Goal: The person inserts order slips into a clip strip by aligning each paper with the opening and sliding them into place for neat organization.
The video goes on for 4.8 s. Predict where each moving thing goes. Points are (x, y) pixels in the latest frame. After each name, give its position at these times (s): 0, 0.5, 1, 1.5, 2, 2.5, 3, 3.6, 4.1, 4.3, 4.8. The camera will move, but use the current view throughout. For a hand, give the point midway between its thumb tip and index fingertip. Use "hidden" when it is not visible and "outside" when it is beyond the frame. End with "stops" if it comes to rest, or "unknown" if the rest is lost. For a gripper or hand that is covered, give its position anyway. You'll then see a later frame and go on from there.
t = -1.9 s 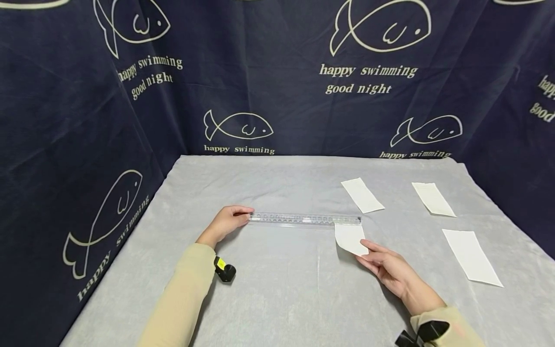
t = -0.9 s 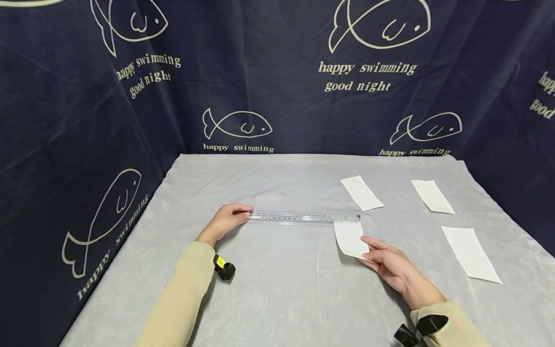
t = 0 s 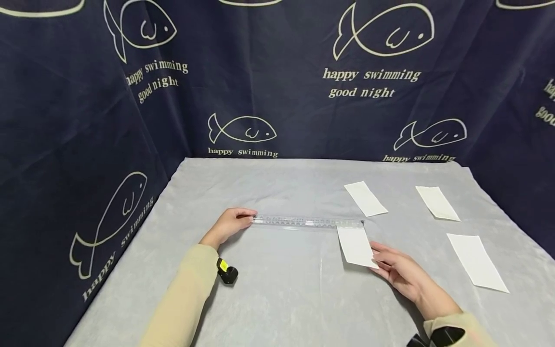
right hand: (378, 251) (392, 249) (400, 240) (405, 232) (406, 228) (406, 222) (405, 217) (402, 212) (398, 206) (395, 205) (387, 202)

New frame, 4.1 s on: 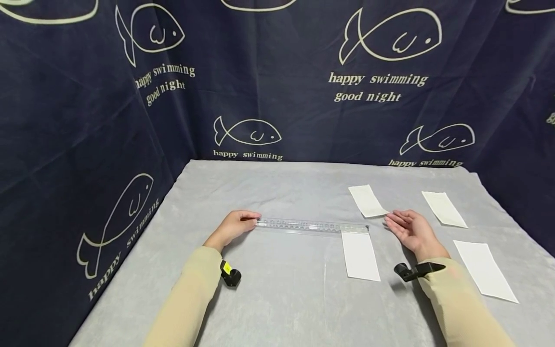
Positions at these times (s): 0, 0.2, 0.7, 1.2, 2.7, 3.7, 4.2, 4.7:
white paper order slip: (368, 201) (368, 201) (367, 201) (364, 201) (367, 198) (356, 207) (346, 211) (340, 214)
right hand: (403, 211) (400, 210) (392, 206) (385, 210) (383, 210) (374, 219) (363, 223) (357, 225)

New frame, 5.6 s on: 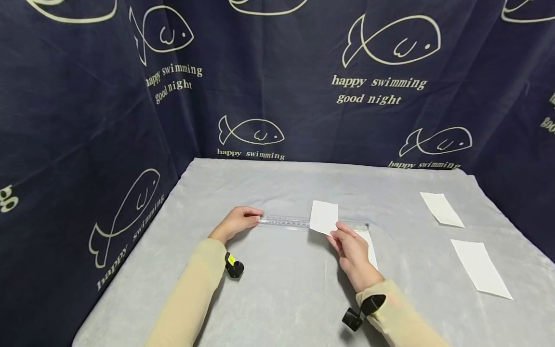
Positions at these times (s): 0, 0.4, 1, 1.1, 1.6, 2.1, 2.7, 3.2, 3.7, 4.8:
white paper order slip: (323, 217) (318, 222) (310, 227) (309, 227) (303, 230) (297, 234) (288, 238) (281, 241) (274, 245) (269, 241)
right hand: (340, 230) (335, 233) (326, 241) (325, 242) (319, 245) (313, 249) (304, 253) (297, 256) (291, 259) (284, 255)

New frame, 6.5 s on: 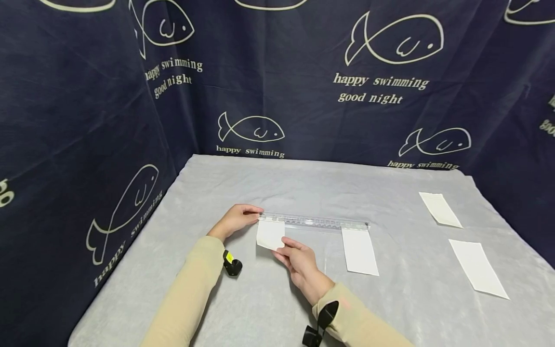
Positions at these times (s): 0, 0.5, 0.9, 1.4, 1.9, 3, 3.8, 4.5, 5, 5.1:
white paper order slip: (271, 233) (273, 234) (275, 234) (278, 235) (282, 234) (288, 235) (292, 236) (296, 236) stops
right hand: (284, 246) (287, 246) (290, 247) (292, 248) (295, 248) (303, 248) (308, 250) (311, 249) stops

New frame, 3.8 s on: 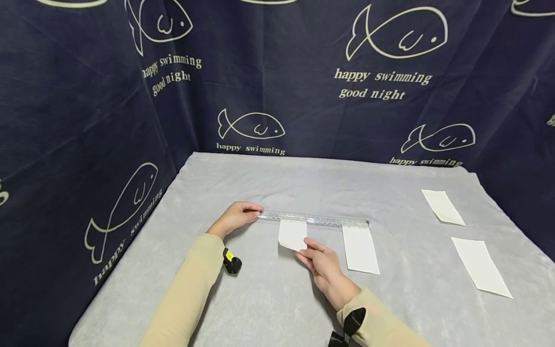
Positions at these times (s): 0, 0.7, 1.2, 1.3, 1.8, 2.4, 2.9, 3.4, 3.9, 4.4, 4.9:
white paper order slip: (292, 234) (296, 234) (300, 234) (300, 234) (302, 233) (304, 233) (307, 234) (309, 235) (308, 236) (311, 234) (315, 234)
right hand: (308, 248) (311, 248) (315, 249) (315, 249) (317, 249) (320, 248) (324, 249) (326, 249) (322, 247) (327, 247) (331, 248)

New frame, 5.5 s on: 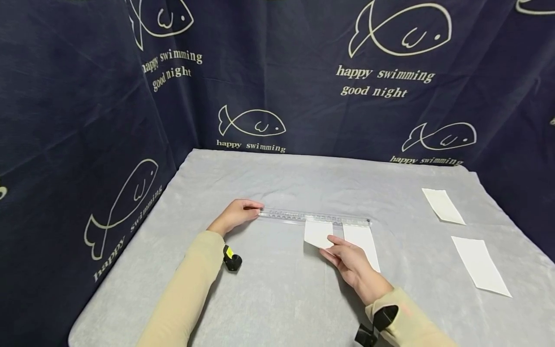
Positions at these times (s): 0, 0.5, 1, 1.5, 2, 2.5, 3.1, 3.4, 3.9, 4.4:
white paper order slip: (318, 232) (320, 232) (323, 232) (326, 232) (327, 233) (327, 233) (328, 234) (329, 236) stops
right hand: (335, 247) (337, 247) (340, 247) (342, 247) (344, 247) (344, 247) (344, 248) (343, 247) (352, 245) (364, 252)

